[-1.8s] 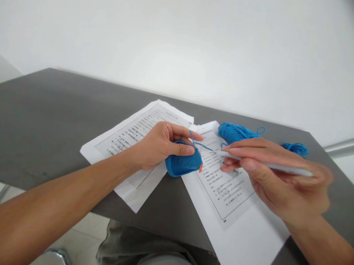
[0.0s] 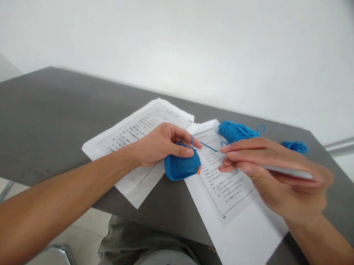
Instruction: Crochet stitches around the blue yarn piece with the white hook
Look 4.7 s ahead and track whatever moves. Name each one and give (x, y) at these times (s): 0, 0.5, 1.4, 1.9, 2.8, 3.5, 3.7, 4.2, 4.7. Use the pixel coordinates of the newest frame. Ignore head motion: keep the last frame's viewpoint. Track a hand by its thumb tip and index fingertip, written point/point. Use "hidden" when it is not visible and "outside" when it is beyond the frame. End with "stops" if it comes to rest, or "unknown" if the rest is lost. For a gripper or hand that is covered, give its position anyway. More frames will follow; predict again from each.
blue crocheted piece with orange stitch marker: (183, 163) (182, 163) (191, 165) (195, 166) (193, 165) (200, 166) (199, 167) (196, 165) (193, 164)
white crochet hook: (259, 165) (262, 168) (238, 146) (241, 146) (241, 145) (244, 148) (244, 148) (256, 146) (263, 151)
left hand: (199, 157)/(202, 149) (199, 158)/(200, 151) (213, 154)/(203, 147) (214, 163)/(204, 152) (214, 159)/(206, 151) (223, 159)/(204, 156) (222, 160)/(210, 154) (216, 157)/(215, 141) (211, 153)/(209, 147)
right hand: (234, 163)/(231, 158) (236, 167)/(232, 166) (239, 137)/(225, 138) (244, 137)/(228, 138) (246, 137)/(232, 137) (243, 144)/(233, 137) (243, 143)/(234, 138) (256, 139)/(242, 138) (258, 140)/(243, 141)

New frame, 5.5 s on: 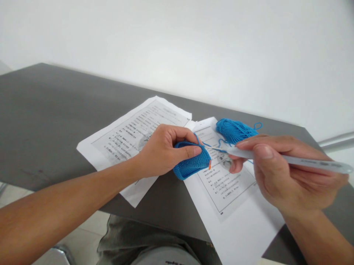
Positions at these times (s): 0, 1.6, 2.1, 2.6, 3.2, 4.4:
white crochet hook: (271, 158) hidden hidden (272, 157) (274, 164) (244, 148)
left hand: (206, 153)/(200, 153) (208, 153)/(207, 130) (209, 153)/(208, 131) (209, 152)/(208, 131) (208, 151)/(206, 130) (209, 148)/(198, 115)

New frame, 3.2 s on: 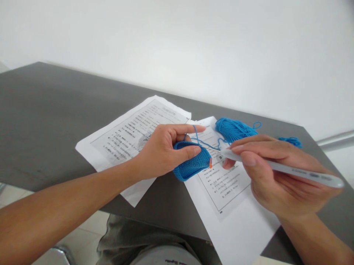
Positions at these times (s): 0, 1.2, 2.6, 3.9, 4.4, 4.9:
blue crocheted piece with orange stitch marker: (192, 163) (192, 161) (194, 163) (193, 161) (191, 155) (187, 151)
white crochet hook: (269, 165) (240, 149) (250, 150) (262, 160) (252, 173) (234, 175)
left hand: (205, 151)/(204, 130) (206, 148)/(195, 115) (207, 150)/(194, 111) (204, 151)/(191, 109) (199, 145)/(186, 103) (199, 149)/(196, 105)
right hand: (235, 151)/(231, 156) (245, 145)/(229, 137) (248, 145)/(235, 140) (240, 156)/(241, 146) (221, 167)/(223, 153) (211, 166)/(203, 151)

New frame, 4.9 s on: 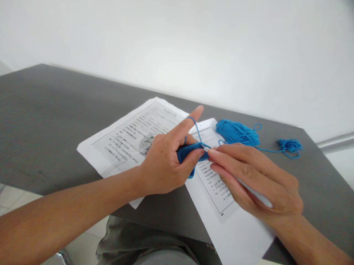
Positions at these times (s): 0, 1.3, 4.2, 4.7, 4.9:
blue crocheted piece with orange stitch marker: (189, 153) (192, 167) (189, 162) (192, 159) (194, 160)
white crochet hook: (237, 177) (225, 178) (255, 153) (242, 153) (251, 156)
left hand: (201, 151)/(199, 107) (219, 144)/(202, 121) (202, 151)/(209, 131) (205, 146)/(205, 120) (212, 147)/(205, 119)
right hand: (213, 168)/(206, 153) (221, 174)/(205, 162) (247, 146)/(238, 146) (237, 142)/(222, 138) (244, 142)/(222, 141)

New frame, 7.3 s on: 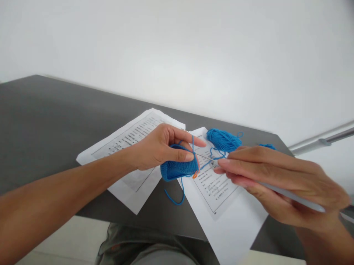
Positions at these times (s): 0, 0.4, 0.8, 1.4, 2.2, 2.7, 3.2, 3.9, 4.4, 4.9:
blue crocheted piece with orange stitch marker: (179, 166) (171, 159) (171, 162) (170, 163) (171, 164) (171, 166) (171, 167) (172, 167) (171, 169) (171, 172)
white crochet hook: (258, 182) (229, 150) (226, 151) stops
left hand: (200, 157)/(207, 147) (188, 152)/(197, 144) (189, 155)/(197, 147) (188, 156)/(197, 146) (190, 158)/(198, 150) (191, 161)/(198, 152) (191, 162)/(199, 154) (191, 162)/(199, 154) (191, 164)/(198, 155) (191, 168)/(200, 160)
right hand: (231, 179)/(223, 165) (221, 155)/(211, 142) (222, 156)/(209, 146) (224, 155)/(210, 148) (222, 156)/(209, 149) (222, 156)/(208, 149) (222, 156)/(208, 150) (219, 157)/(207, 151) (222, 156)/(209, 150) (219, 159)/(207, 154)

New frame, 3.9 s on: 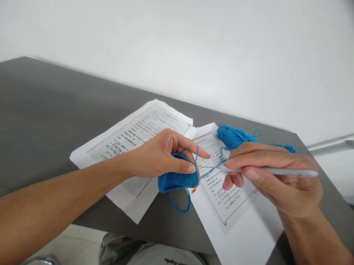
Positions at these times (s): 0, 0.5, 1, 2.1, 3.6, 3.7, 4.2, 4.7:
blue crocheted piece with orange stitch marker: (179, 177) (178, 179) (178, 183) (185, 169) (186, 162) (185, 161) stops
white crochet hook: (258, 170) (257, 169) (256, 170) (257, 167) (248, 173) (246, 172) (241, 166) (238, 156)
left hand: (203, 174)/(213, 161) (203, 177)/(212, 164) (203, 181)/(213, 168) (202, 160)/(207, 136) (203, 152)/(198, 125) (201, 150)/(197, 122) (200, 145)/(197, 119) (199, 143)/(195, 117)
right hand: (245, 173)/(229, 165) (248, 170)/(231, 163) (244, 175)/(228, 168) (245, 164)/(235, 155) (224, 164)/(219, 150) (221, 164)/(217, 149) (223, 164)/(220, 147) (238, 153)/(228, 143)

